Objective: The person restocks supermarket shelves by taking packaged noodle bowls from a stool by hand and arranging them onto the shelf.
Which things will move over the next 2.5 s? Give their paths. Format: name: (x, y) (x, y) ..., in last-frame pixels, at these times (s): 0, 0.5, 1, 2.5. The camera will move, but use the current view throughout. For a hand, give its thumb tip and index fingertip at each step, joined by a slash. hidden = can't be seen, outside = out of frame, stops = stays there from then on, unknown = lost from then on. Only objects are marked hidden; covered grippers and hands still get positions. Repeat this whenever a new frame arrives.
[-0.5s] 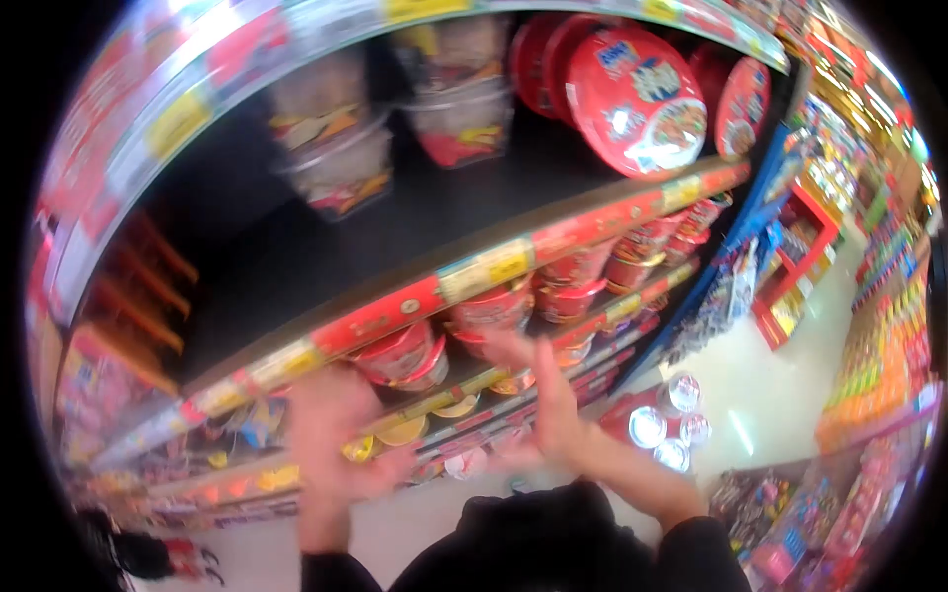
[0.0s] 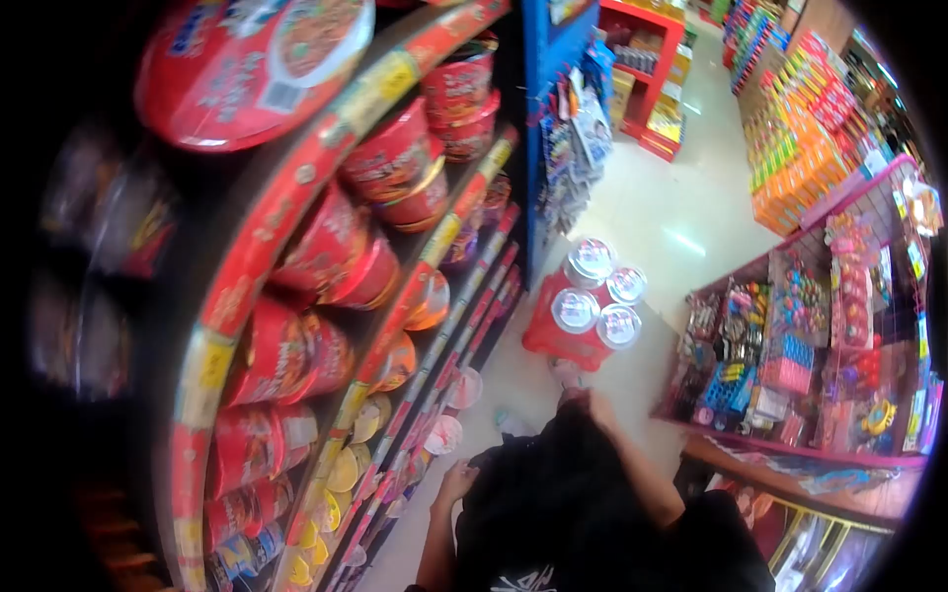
clear noodle bowl with white printed lid: (619, 326) (619, 326) (619, 326) (580, 331)
left hand: (477, 469)/(468, 459) (512, 410)/(509, 411) (579, 362)/(573, 364) (548, 349)/(541, 349)
right hand: (588, 388)/(574, 394) (615, 378)/(614, 379) (629, 343)/(641, 328) (613, 322)/(612, 307)

